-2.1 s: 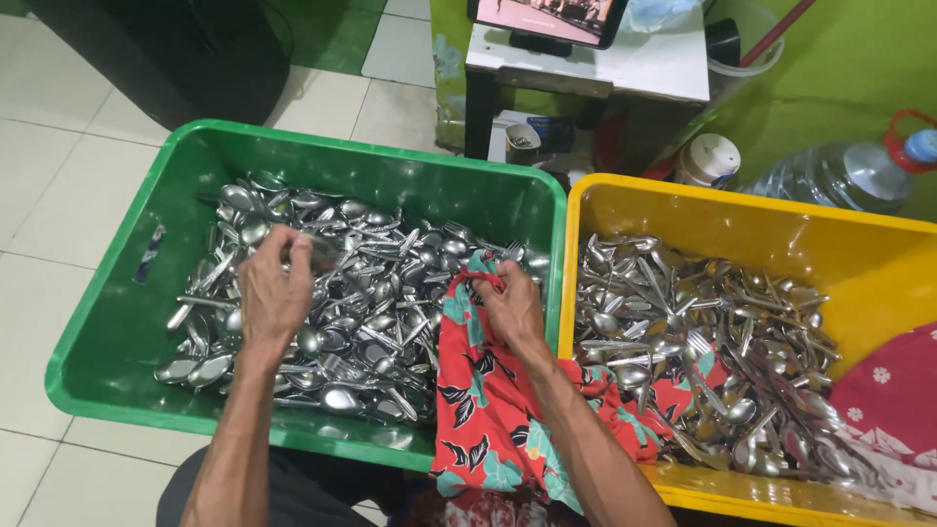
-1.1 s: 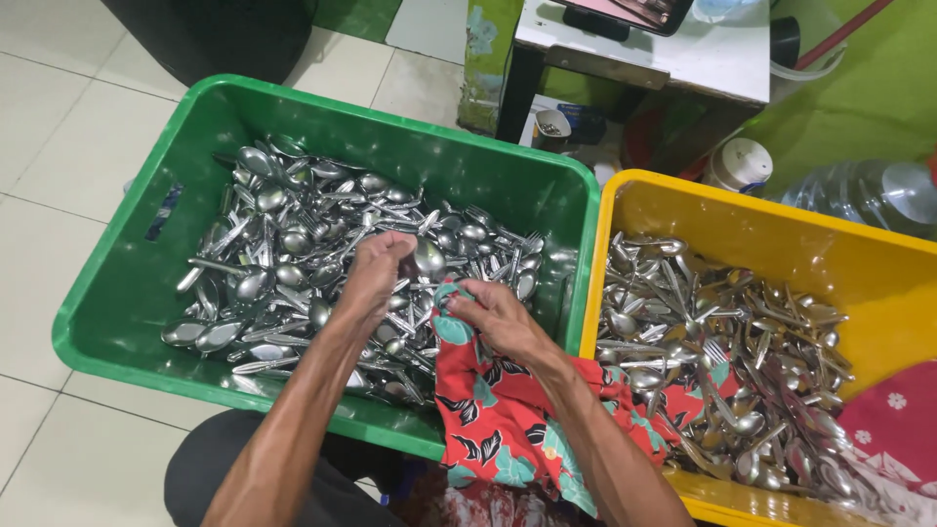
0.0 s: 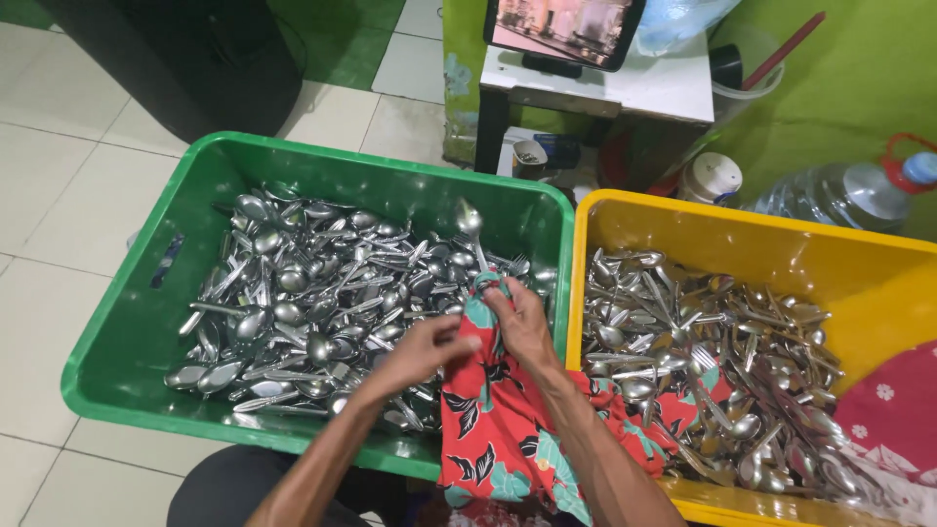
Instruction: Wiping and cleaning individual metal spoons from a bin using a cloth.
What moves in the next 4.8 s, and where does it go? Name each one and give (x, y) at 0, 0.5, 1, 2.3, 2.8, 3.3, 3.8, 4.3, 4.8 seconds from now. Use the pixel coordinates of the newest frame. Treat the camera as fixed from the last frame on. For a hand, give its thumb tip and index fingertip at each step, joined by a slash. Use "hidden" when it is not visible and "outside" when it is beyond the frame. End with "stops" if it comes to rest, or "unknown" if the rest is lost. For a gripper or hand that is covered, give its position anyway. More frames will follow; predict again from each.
metal spoon: (476, 242) (424, 269) (434, 269) (450, 309) (457, 298) (463, 307) (461, 309) (471, 301) (449, 287)
left hand: (470, 336)/(466, 331) (447, 290)/(463, 277) (421, 290)/(444, 299) (441, 309)/(459, 330) (442, 324)/(453, 327) (453, 327)/(465, 331) (449, 327)/(465, 335) (460, 329)/(476, 342) (445, 314)/(464, 320)
right hand: (486, 296)/(478, 296) (456, 317)/(456, 330) (492, 287)/(494, 260) (460, 302)/(461, 288) (500, 275)/(500, 270) (473, 289)/(478, 287) (488, 280)/(495, 280) (503, 272)/(505, 264) (505, 284)/(494, 294)

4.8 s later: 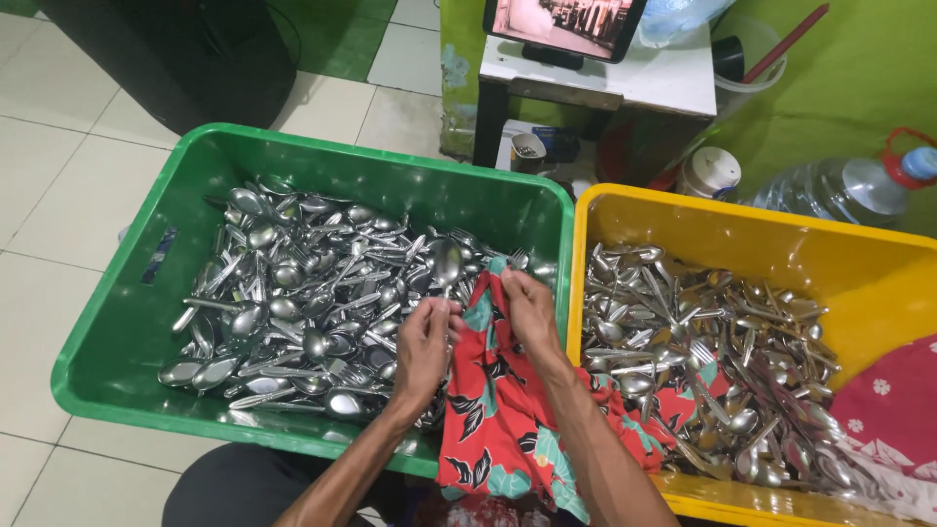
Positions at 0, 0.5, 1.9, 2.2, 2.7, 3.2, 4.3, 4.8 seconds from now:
red floral cloth: (512, 407) (517, 426) (512, 392) (510, 389) (510, 423) (527, 430) (538, 414) (528, 405)
metal spoon: (447, 281) hidden hidden hidden (426, 305) (423, 323) (455, 291) (466, 286)
left hand: (443, 308)/(461, 314) (476, 339)/(466, 361) (453, 296)/(454, 305) (395, 254)/(437, 268) (410, 266)/(447, 299) (391, 259)/(422, 261) (438, 318)/(451, 308) (446, 321)/(459, 301)
right hand: (503, 278)/(491, 289) (471, 317)/(474, 309) (547, 298)/(530, 298) (522, 317)/(515, 290) (451, 331)/(447, 357) (462, 360)/(461, 379) (495, 271)/(491, 273) (505, 261)/(493, 262)

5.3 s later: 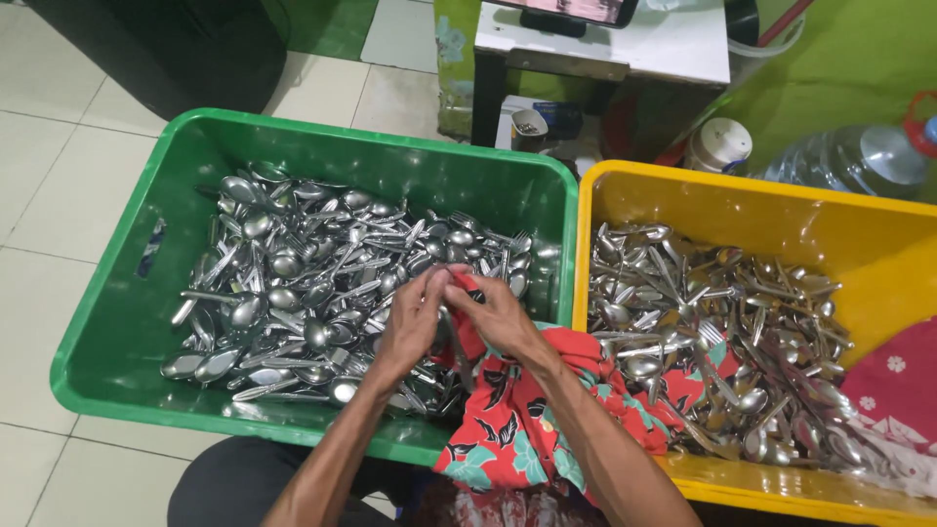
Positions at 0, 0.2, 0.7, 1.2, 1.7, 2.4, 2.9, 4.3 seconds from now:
red floral cloth: (527, 403) (526, 403) (528, 403) (534, 404) (530, 396) (547, 410) (528, 398) (509, 387)
metal spoon: (452, 329) (444, 322) (392, 262) (431, 263) (457, 288) (612, 277) hidden hidden
left hand: (442, 272)/(461, 276) (413, 260)/(441, 266) (398, 260)/(413, 252) (422, 285)/(439, 287) (442, 305)/(460, 317) (591, 320)/(598, 301) (442, 283)/(423, 274) (456, 302)/(444, 291)
right hand: (442, 294)/(447, 307) (448, 281)/(426, 301) (435, 307)/(439, 328) (465, 276)/(461, 265) (494, 256)/(489, 259) (454, 306)/(460, 300) (457, 293)/(451, 284) (473, 280)/(472, 275)

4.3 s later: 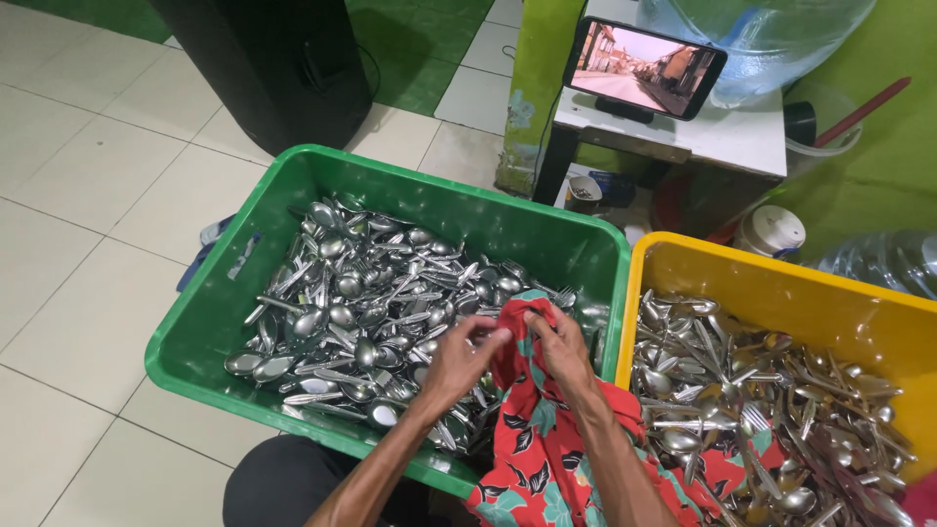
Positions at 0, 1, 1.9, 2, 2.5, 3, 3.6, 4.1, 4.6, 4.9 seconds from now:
red floral cloth: (545, 427) (555, 430) (563, 421) (561, 423) (565, 431) (564, 449) (560, 441) (563, 434) (563, 437) (558, 440)
left hand: (505, 336)/(493, 325) (484, 378)/(472, 377) (457, 260)/(450, 253) (448, 264)/(440, 251) (385, 305)/(374, 300) (470, 340)/(484, 357) (474, 347)/(484, 371) (462, 341)/(476, 354) (470, 345)/(480, 358) (472, 344)/(481, 358)
right hand: (523, 318)/(522, 314) (549, 299)/(567, 293) (551, 295)/(552, 284) (552, 296)/(552, 284) (552, 303)/(556, 288) (516, 312)/(516, 300) (533, 302)/(531, 301) (553, 297)/(552, 292) (519, 309)/(514, 300) (515, 307)/(506, 301)

